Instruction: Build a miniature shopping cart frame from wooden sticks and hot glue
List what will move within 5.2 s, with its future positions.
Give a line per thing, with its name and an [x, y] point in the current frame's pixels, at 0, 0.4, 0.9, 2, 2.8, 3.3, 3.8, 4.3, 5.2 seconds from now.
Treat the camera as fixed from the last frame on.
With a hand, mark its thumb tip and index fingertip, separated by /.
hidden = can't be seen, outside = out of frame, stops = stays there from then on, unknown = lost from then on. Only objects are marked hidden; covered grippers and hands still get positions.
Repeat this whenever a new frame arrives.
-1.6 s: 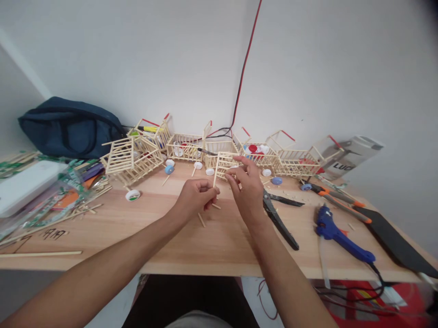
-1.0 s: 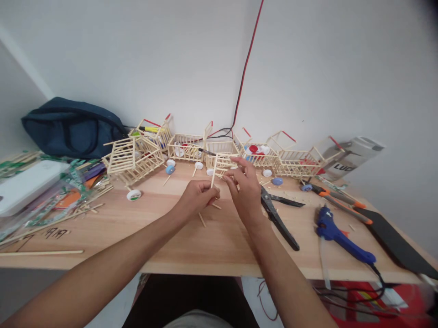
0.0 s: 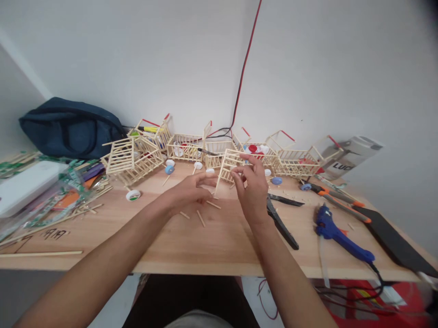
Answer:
left hand: [214, 196]/[219, 178] [199, 166]/[198, 164] [194, 164]/[192, 172] [204, 172]/[200, 177] [210, 172]/[206, 173] [219, 185]/[217, 190] [219, 186]/[216, 195] stops
right hand: [236, 172]/[232, 175] [236, 172]/[233, 174] [235, 172]/[232, 174] [236, 172]/[233, 175] [234, 173]/[231, 175] [230, 175]/[227, 176] [230, 175]/[226, 176] [228, 176]/[226, 177] [226, 176]/[225, 178]

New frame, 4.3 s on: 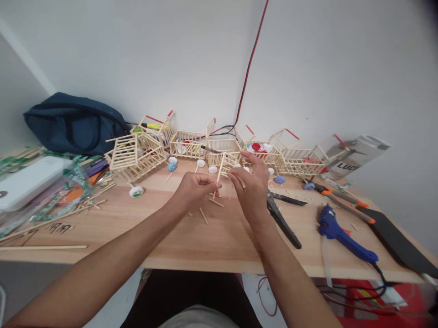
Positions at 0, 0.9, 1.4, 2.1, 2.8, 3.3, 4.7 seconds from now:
left hand: [224, 185]/[219, 193] [223, 184]/[221, 194] [225, 183]/[220, 194] [222, 179]/[216, 182] stops

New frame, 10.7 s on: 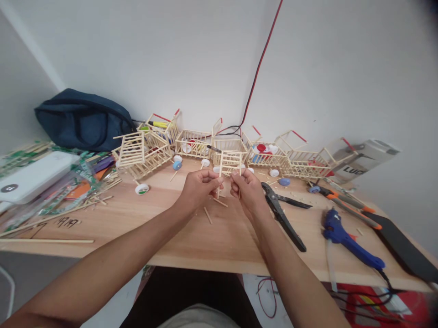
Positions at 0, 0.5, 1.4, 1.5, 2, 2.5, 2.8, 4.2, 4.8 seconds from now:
small ladder-like wooden stick frame: [230, 164] [231, 163] [232, 163] [232, 163] [229, 163] [221, 167] [217, 172] [226, 166] [227, 166]
left hand: [230, 181]/[221, 182] [229, 180]/[223, 182] [212, 163]/[204, 179] [216, 169]/[211, 179] [208, 162]/[208, 172] [211, 161]/[207, 152] [218, 165]/[214, 162] [229, 185]/[227, 191] [230, 185]/[225, 187]
right hand: [231, 172]/[237, 178] [232, 171]/[238, 176] [233, 171]/[240, 177] [233, 171]/[240, 177] [231, 172]/[238, 178] [225, 176]/[232, 181] [221, 178]/[227, 182] [228, 175]/[236, 180] unknown

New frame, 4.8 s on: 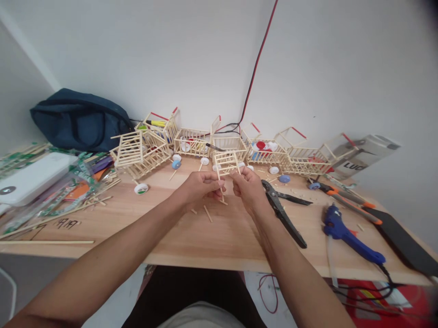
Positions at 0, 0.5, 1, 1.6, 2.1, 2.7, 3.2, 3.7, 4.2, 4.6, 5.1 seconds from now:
small ladder-like wooden stick frame: [227, 164] [220, 166] [214, 166] [213, 165] [218, 164] [216, 164] [218, 164] [223, 166] [225, 164] [225, 163] [228, 162]
left hand: [230, 183]/[225, 185] [227, 177]/[221, 180] [223, 174]/[218, 180] [220, 173]/[216, 178] [216, 161]/[220, 174] [221, 175]/[218, 181] [223, 174]/[218, 181] [229, 183]/[225, 185] [228, 181]/[221, 184] [225, 179]/[218, 179] [224, 176]/[218, 175]

